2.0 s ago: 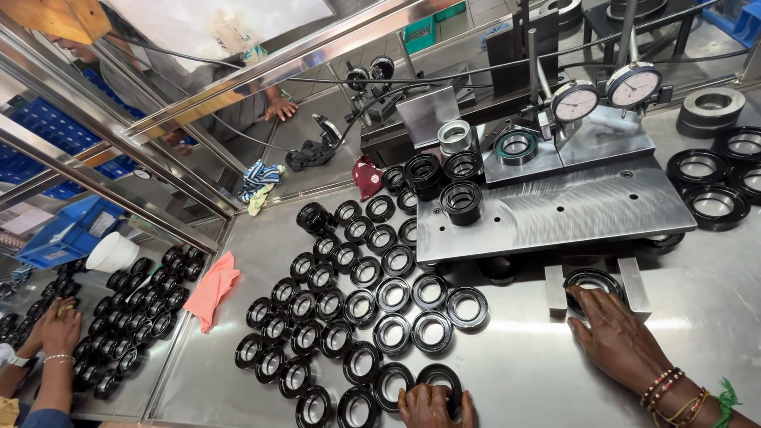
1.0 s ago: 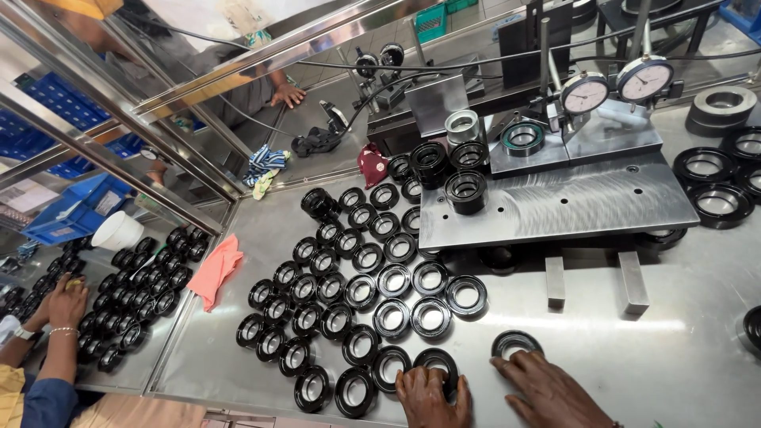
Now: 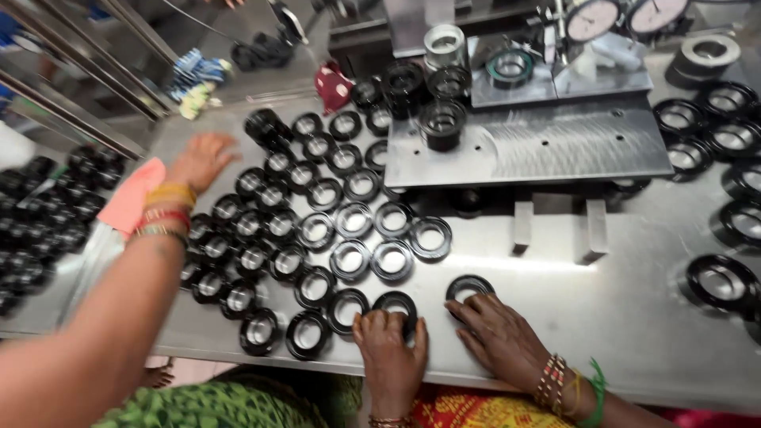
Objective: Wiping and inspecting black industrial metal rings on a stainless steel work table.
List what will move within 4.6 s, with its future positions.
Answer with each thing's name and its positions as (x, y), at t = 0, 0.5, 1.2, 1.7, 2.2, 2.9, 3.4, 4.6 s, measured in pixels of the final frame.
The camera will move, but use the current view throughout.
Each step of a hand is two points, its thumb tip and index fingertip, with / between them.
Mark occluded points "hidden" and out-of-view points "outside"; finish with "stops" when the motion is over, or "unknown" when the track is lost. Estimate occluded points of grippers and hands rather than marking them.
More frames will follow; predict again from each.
black metal ring: (470, 296) (464, 298) (441, 288) (434, 283) (428, 276) (422, 265) stops
black metal ring: (719, 283) (719, 283) (719, 283) (719, 283) (719, 283) outside (625, 317) (602, 303)
black metal ring: (742, 222) (742, 222) (742, 222) (742, 222) (742, 222) (742, 222) (742, 222) (709, 251)
left hand: (229, 164)/(237, 155) (248, 136)/(271, 121) (413, 321)/(397, 322) (429, 329)/(408, 324) (433, 327)/(371, 289) (437, 307)/(373, 279) (438, 304)/(377, 279) (609, 329)/(601, 318)
right hand: (459, 332)/(451, 300) (454, 326)/(444, 298) (438, 317)/(425, 290) (432, 322)/(416, 287) (430, 325)/(412, 297) (709, 328)/(750, 299) (600, 339)/(607, 321) (710, 276)/(730, 262)

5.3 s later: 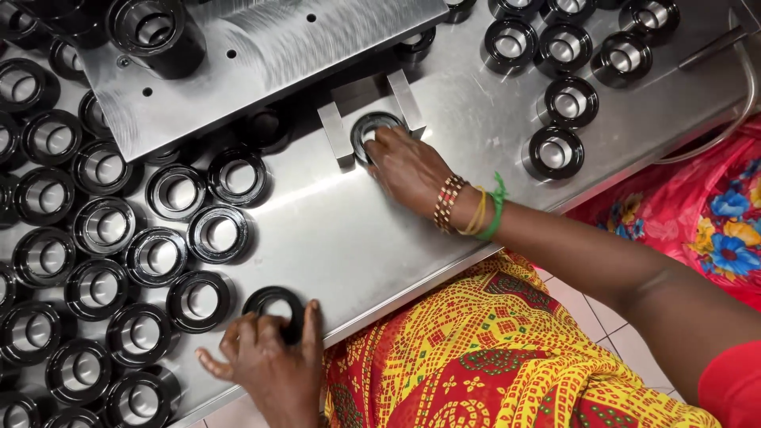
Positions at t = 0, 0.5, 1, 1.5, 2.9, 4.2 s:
black metal ring: (274, 314) (258, 323) (235, 328) stops
black metal ring: (378, 137) (379, 132) (294, 240) (275, 251) (264, 259) (251, 267)
black metal ring: (510, 43) (510, 43) (510, 43) (434, 173) (271, 198) (260, 213)
left hand: (314, 310)/(287, 331) (296, 309)/(276, 329) (360, 262)/(315, 236) (308, 269)/(284, 255) (277, 275)/(254, 288) (268, 282)/(245, 287)
right hand: (373, 170)/(377, 155) (368, 161)/(370, 141) (477, 97)/(483, 61) (427, 202)/(427, 174) (271, 238)/(275, 217) (271, 248)/(262, 227)

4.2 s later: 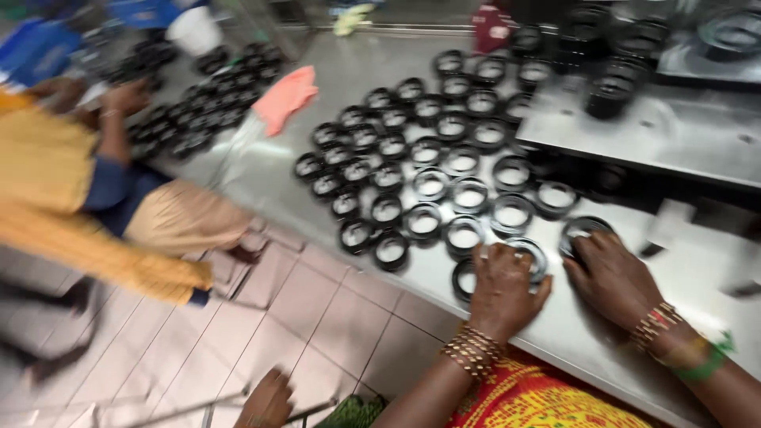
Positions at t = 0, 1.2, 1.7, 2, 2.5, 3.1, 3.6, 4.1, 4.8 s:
right hand: (567, 265)/(576, 248) (569, 257)/(580, 232) (568, 259)/(577, 236) stops

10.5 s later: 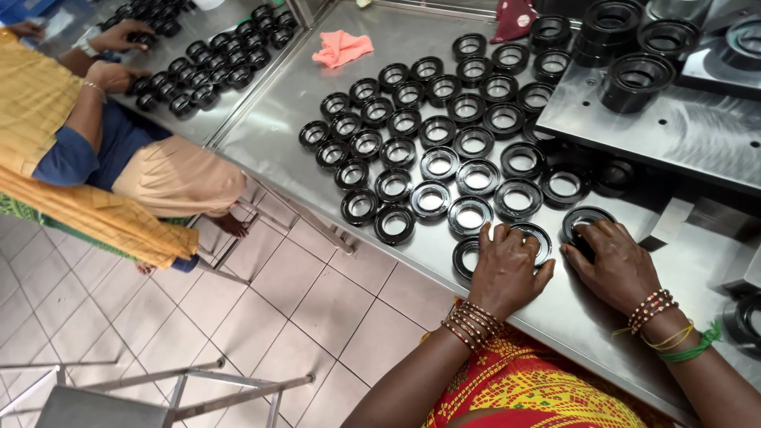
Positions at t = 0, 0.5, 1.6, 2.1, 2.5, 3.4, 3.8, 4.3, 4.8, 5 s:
black metal ring: (528, 244) (535, 236) (529, 238) (534, 241) (539, 246) (532, 251) (533, 252) (529, 242) (528, 254) (532, 264)
black metal ring: (589, 228) (598, 228) (599, 246) (601, 249) (604, 247) (595, 247) (587, 240) (582, 228) stops
left hand: (552, 263)/(531, 250) (563, 252)/(536, 240) (553, 257)/(527, 252) (559, 263)/(540, 246) (566, 264)/(541, 254) (553, 270)/(538, 261) (541, 277)/(533, 265) (536, 266)/(531, 251) (536, 270)/(529, 258) (549, 271)/(538, 260)
right hand: (566, 250)/(579, 229) (579, 250)/(588, 230) (575, 263)/(586, 246) (582, 267)/(596, 250) (576, 259)/(594, 248) (566, 257)/(583, 243) (570, 231)/(582, 214) (585, 233)/(596, 215) (495, 67)/(498, 36) (480, 35)/(486, 18)

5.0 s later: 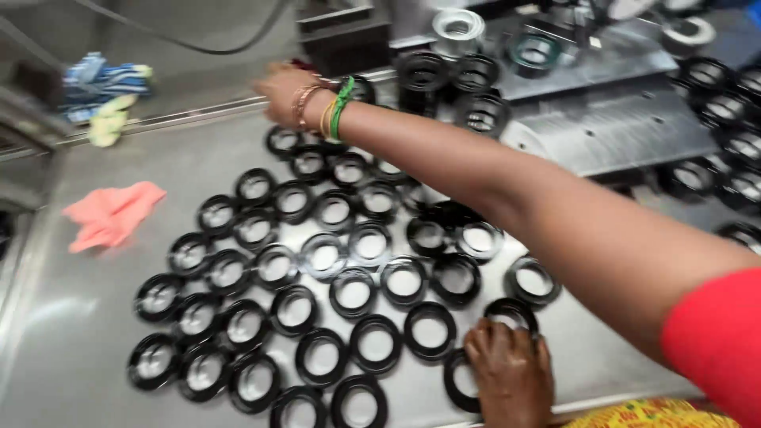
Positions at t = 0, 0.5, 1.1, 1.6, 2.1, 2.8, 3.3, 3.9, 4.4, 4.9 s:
black metal ring: (510, 322) (505, 313) (499, 303) (510, 290) (528, 300) (588, 319) (597, 323) (601, 328) (564, 315) (546, 319)
maroon patterned cloth: (302, 68) (255, 28) (570, 166) (604, 215) (586, 235) (507, 312) (521, 321) (525, 307) (576, 330) (566, 340)
left hand: (531, 319)/(512, 314) (535, 328)/(512, 326) (535, 320)/(507, 316) (530, 299)/(505, 301) (547, 319)/(530, 299) (601, 355)/(582, 323) (617, 358)/(600, 331) (610, 355)/(597, 326) (587, 351)/(561, 320) (503, 304)/(542, 279)
right hand: (274, 114)/(266, 92) (270, 10)/(270, 31) (591, 124)/(560, 120) (675, 240)/(650, 217) (616, 253)/(604, 248) (554, 319)/(544, 290) (580, 318)/(560, 285) (583, 317)/(560, 283) (588, 316)/(556, 291) (604, 357)/(593, 322)

